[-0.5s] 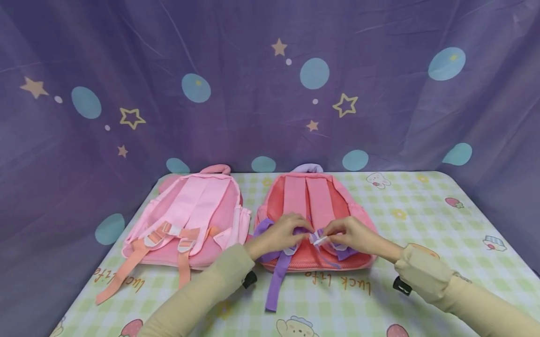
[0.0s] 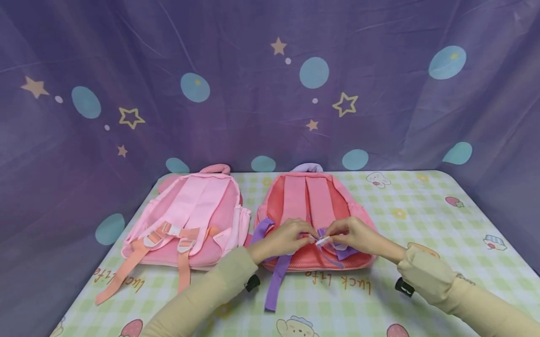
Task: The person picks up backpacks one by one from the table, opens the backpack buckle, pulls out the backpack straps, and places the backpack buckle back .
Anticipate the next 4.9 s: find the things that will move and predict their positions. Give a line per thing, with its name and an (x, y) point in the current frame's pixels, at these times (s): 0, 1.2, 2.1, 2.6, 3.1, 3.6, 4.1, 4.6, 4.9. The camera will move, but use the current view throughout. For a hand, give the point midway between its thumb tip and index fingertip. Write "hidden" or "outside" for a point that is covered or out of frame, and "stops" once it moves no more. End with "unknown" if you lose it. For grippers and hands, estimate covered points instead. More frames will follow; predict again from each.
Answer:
left hand: (310, 239) (304, 234) (298, 230) (296, 229) (296, 229) (298, 232) (298, 236) (289, 241) (279, 242)
right hand: (320, 240) (319, 243) (321, 246) (319, 249) (320, 253) (322, 253) (331, 247) (336, 245) (337, 243)

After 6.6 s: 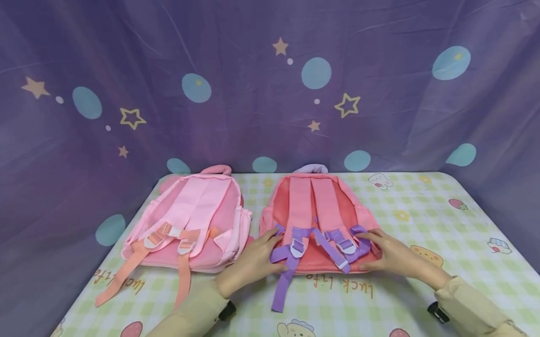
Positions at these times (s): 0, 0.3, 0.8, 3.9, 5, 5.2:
coral backpack with purple straps: (318, 218) (327, 218) (349, 219) (431, 222) stops
left hand: (279, 251) (289, 250) (309, 251) (379, 251) (310, 236) (303, 235)
right hand: (350, 251) (361, 250) (384, 253) unknown

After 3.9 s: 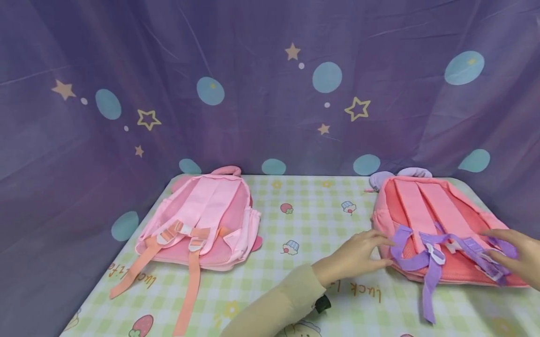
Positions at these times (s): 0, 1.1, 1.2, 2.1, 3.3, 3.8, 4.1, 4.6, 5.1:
left hand: (388, 254) (319, 238) (312, 236) (257, 233) (186, 231) (171, 232) (161, 233) (158, 237) (161, 239)

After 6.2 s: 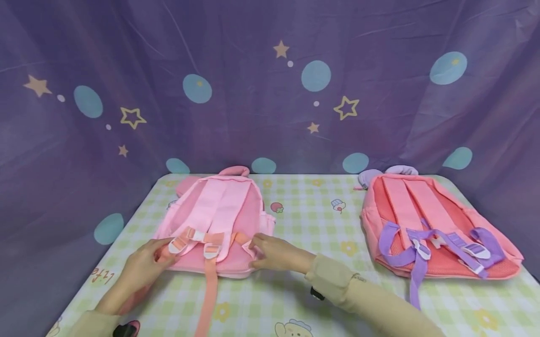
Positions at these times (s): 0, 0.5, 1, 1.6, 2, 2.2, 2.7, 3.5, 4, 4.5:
light pink backpack with peach straps: (216, 222) (229, 221) (244, 221) (258, 221) (270, 220) (275, 219) (285, 219) (298, 218) stops
left hand: (169, 248) (183, 249) (197, 252) (213, 252) (225, 253) (230, 253) (243, 255) (258, 256) stops
right hand: (244, 259) (259, 259) (276, 257) (293, 251) (308, 249) (314, 249) (329, 248) (342, 247) stops

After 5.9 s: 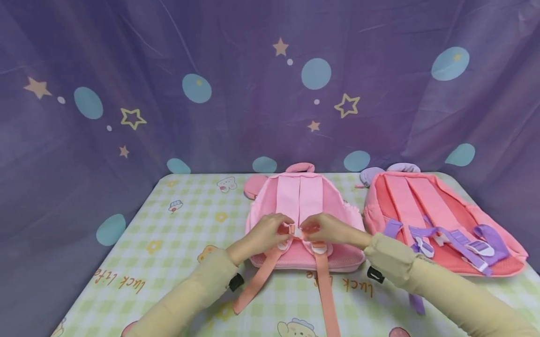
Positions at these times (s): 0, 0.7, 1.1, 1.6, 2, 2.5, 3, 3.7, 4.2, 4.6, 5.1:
left hand: (286, 229) (287, 230) (287, 229) (288, 229) (290, 229) (287, 229) (285, 227) (280, 224) stops
right hand: (297, 234) (293, 235) (294, 232) (295, 231) (296, 231) (300, 231) (305, 230) (306, 233) (304, 234) (304, 231) (299, 222)

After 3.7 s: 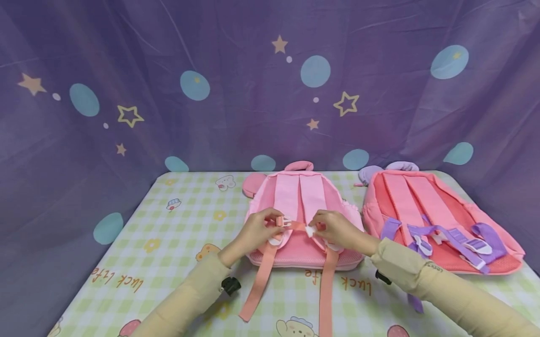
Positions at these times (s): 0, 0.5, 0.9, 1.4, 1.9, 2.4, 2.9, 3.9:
right hand: (305, 231) (303, 232) (302, 230) (298, 221) (292, 220) (290, 222) stops

